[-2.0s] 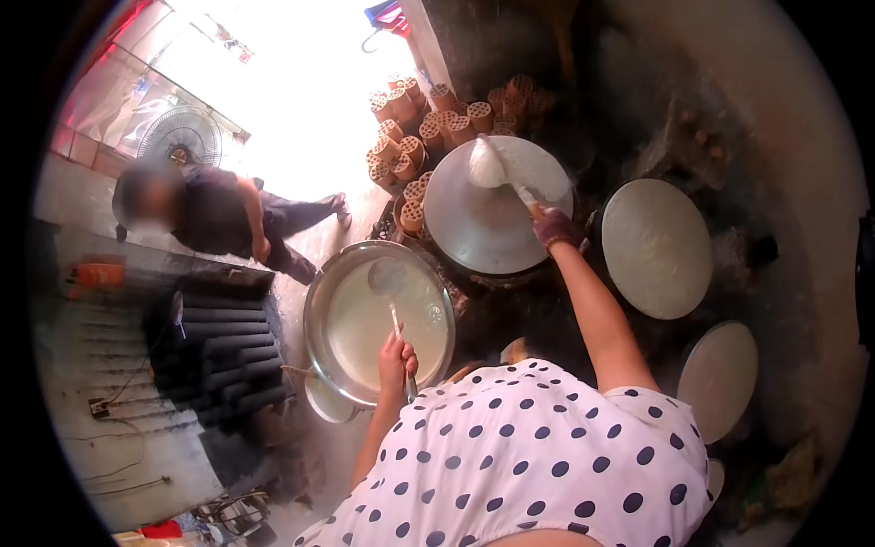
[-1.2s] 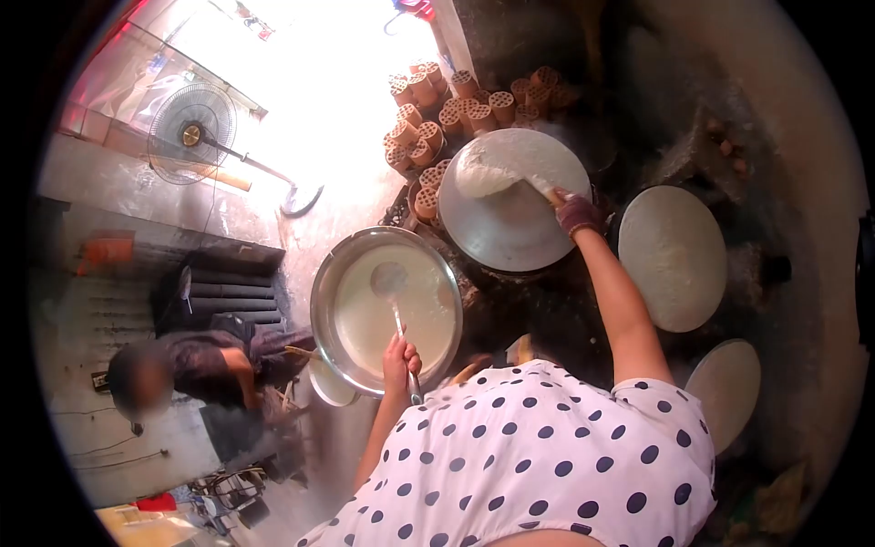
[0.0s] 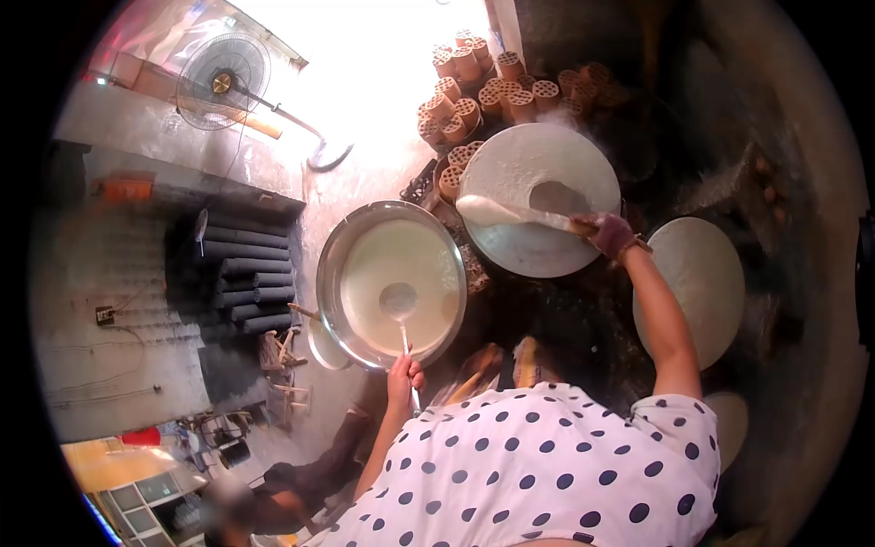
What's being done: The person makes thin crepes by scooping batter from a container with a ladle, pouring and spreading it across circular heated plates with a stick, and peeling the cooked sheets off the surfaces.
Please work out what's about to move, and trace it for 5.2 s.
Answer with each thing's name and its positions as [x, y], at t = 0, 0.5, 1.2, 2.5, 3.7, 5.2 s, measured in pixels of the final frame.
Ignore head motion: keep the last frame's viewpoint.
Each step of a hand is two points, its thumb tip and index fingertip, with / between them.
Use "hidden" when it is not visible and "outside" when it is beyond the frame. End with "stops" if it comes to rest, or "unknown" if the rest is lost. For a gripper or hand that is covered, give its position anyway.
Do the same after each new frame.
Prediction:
metal ladle: [405, 336] [395, 337] [347, 349] [406, 321] [420, 322] [442, 290]
long flat spreading stick: [544, 219] [568, 265] [489, 255] [578, 272] [578, 250] [564, 249]
left hand: [406, 355]/[411, 344] [396, 357]/[402, 345] [347, 371]/[353, 358] [402, 348]/[411, 333] [414, 350]/[424, 336] [434, 306]/[448, 294]
right hand: [582, 233]/[575, 216] [599, 301]/[600, 284] [479, 276]/[478, 276] [587, 313]/[582, 319] [574, 289]/[584, 284] [559, 305]/[561, 290]

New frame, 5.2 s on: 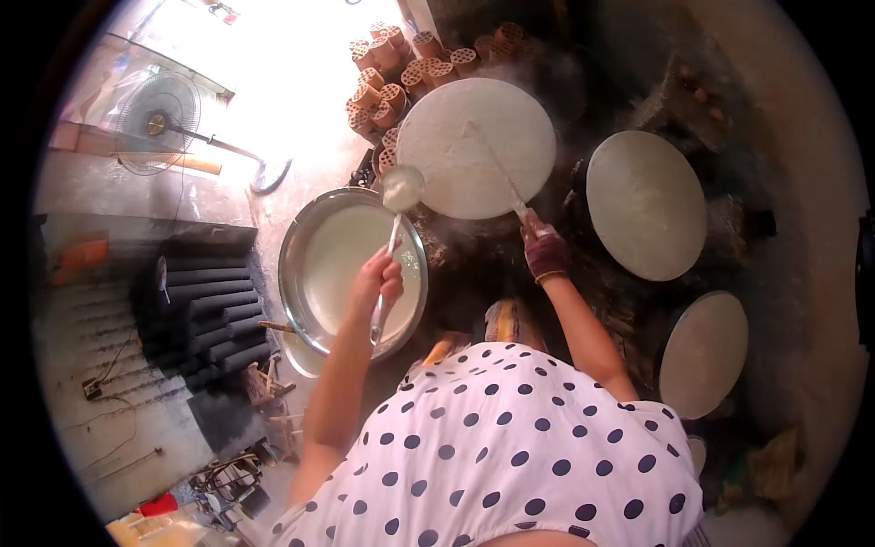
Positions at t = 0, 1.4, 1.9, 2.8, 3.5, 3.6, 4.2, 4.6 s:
metal ladle: [394, 235] [594, 497] [606, 478] [632, 496] [591, 541] [591, 541] [592, 537] [594, 527]
long flat spreading stick: [507, 182] outside [686, 483] outside outside outside outside outside
thin round pale crepe: [696, 454] [696, 454] [646, 427] [587, 519] outside stops
left hand: [389, 252]/[401, 239] [578, 502]/[582, 494] [585, 489]/[592, 479] [619, 498]/[623, 494] [585, 544]/[587, 538] [584, 544]/[587, 537] [584, 540]/[586, 534] [586, 529]/[586, 523]
right hand: [517, 237]/[516, 222] outside [663, 486]/[657, 487] outside outside outside outside outside

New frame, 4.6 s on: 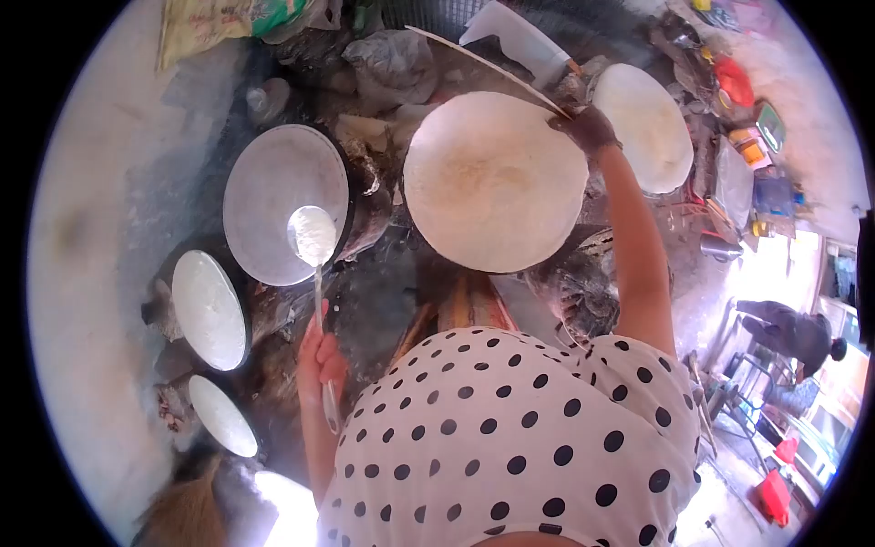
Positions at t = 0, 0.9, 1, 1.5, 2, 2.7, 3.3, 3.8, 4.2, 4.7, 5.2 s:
metal ladle: [319, 287] [322, 272] [316, 278] [471, 227] [490, 210] [385, 290] [350, 344] [383, 502] [434, 515] [433, 486] outside
long flat spreading stick: [506, 75] [569, 155] [569, 235] [542, 261] [539, 273] [530, 257] [521, 254] [350, 431] [399, 505] [421, 483] [409, 542]
thin round crepe with browned patch: [495, 181] [470, 200] stops
left hand: [315, 328]/[325, 307] [309, 322]/[327, 294] [321, 336]/[326, 304] [460, 250]/[473, 244] [487, 229]/[490, 231] [370, 319]/[384, 300] [345, 373]/[355, 355] [398, 514]/[389, 504] [443, 517]/[438, 513] [442, 486]/[440, 481] outside
right hand: [553, 123]/[567, 121] [581, 228]/[591, 206] [570, 280]/[582, 258] [545, 322]/[557, 303] [546, 328]/[556, 311] [536, 310]/[544, 297] [526, 307]/[533, 289] [405, 447]/[401, 436] [405, 501]/[398, 495] [413, 479]/[409, 475] [418, 537]/[409, 533]

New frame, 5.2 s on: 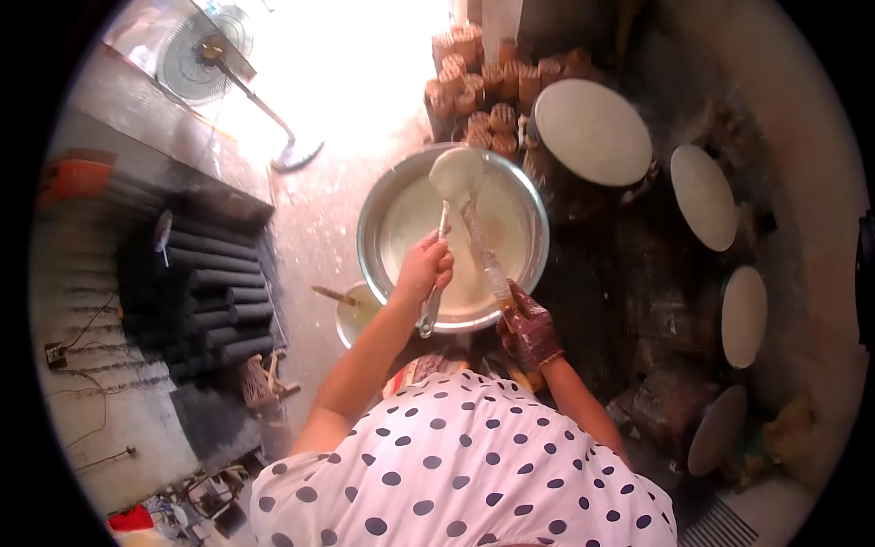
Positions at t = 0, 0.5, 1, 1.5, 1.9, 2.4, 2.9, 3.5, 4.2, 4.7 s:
metal ladle: [444, 222] [468, 211] [678, 320] [736, 428] [726, 432] [759, 366] [745, 349] [742, 357] [739, 367] [735, 364]
long flat spreading stick: [489, 264] [538, 273] [665, 362] [699, 476] [701, 464] [710, 432] [717, 430] [724, 423] [716, 431] [725, 422]
left hand: [445, 245]/[450, 232] [457, 219]/[473, 218] [664, 328]/[668, 323] [732, 426]/[729, 428] [722, 433]/[719, 433] [754, 366]/[753, 365] [743, 344]/[740, 348] [738, 353]/[734, 356] [733, 365]/[730, 369] [729, 363]/[727, 367]
right hand: [507, 311]/[508, 288] [550, 302]/[557, 282] [632, 397]/[652, 395] [666, 490]/[675, 492] [684, 461]/[688, 467] [700, 427]/[697, 433] [707, 428]/[705, 430] [709, 431]/[707, 431] [701, 437]/[701, 436] [713, 435]/[711, 435]

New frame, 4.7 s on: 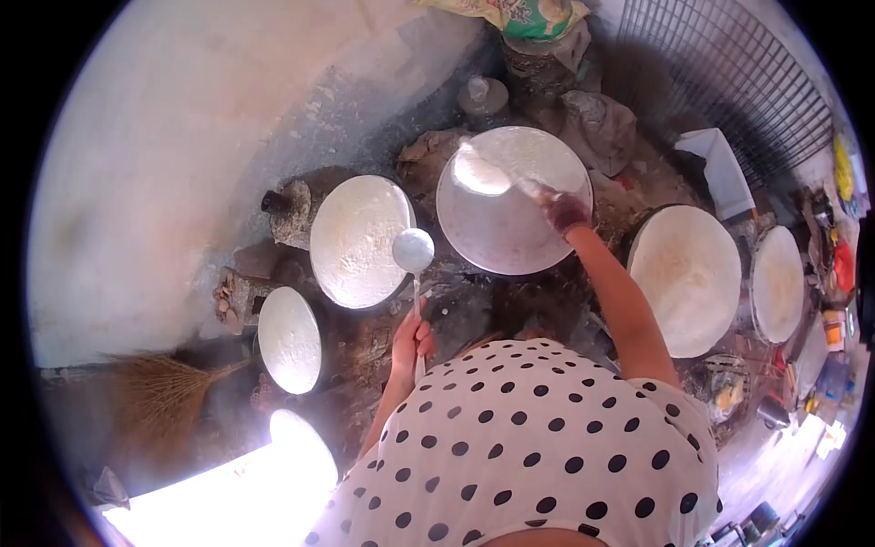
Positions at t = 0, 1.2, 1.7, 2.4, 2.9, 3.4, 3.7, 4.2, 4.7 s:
metal ladle: [416, 290] [420, 345] [413, 358] [367, 399] [374, 392] [390, 372] [415, 354] [418, 324] [420, 333]
long flat spreading stick: [520, 181] [528, 216] [559, 214] [441, 266] [529, 269] [560, 248] [554, 257] [578, 235] [550, 228]
left hand: [414, 317]/[423, 303] [426, 369]/[430, 355] [414, 379]/[421, 367] [368, 422]/[376, 409] [374, 414]/[382, 401] [389, 397]/[399, 382] [410, 383]/[421, 367] [407, 359]/[417, 337] [415, 365]/[425, 348]
right hand: [545, 199]/[547, 194] [559, 205]/[557, 200] [572, 257]/[565, 244] [445, 287]/[447, 297] [515, 304]/[516, 311] [555, 295]/[562, 294] [564, 307]/[568, 301] [589, 270]/[591, 277] [556, 265]/[560, 250]

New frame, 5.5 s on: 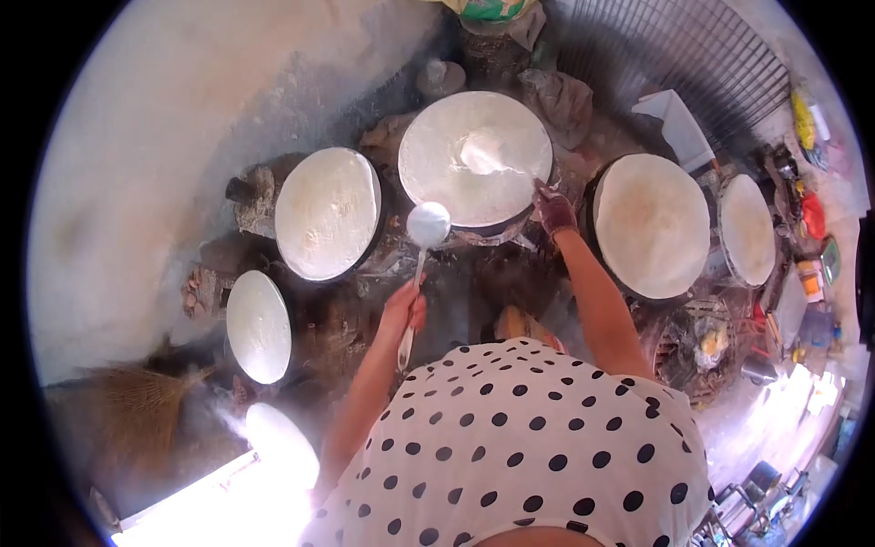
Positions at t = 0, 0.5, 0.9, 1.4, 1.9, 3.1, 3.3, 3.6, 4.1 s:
metal ladle: [420, 267] [446, 198] [402, 225] [359, 350] [305, 346] [273, 362] [310, 352] [434, 310] [570, 276]
long flat spreading stick: [517, 172] [493, 208] [470, 217] [459, 238] [410, 213] [371, 152] [452, 180] [589, 179] [737, 200]
thin round pale crepe: [327, 213] [327, 213] [327, 213] [327, 213] [327, 213] [331, 217] [386, 226] [707, 248] [772, 219]
left hand: [413, 285]/[423, 276] [449, 210]/[456, 212] [395, 248]/[408, 234] [351, 366]/[363, 356] [307, 370]/[314, 353] [288, 387]/[287, 373] [317, 373]/[318, 356] [427, 333]/[436, 318] [561, 306]/[569, 289]
right hand: [537, 196]/[537, 186] [507, 245]/[506, 232] [509, 242]/[513, 232] [501, 282]/[502, 264] [425, 250]/[440, 249] [375, 189]/[388, 192] [445, 220]/[447, 219] [765, 241]/[764, 234] [760, 235]/[760, 236]

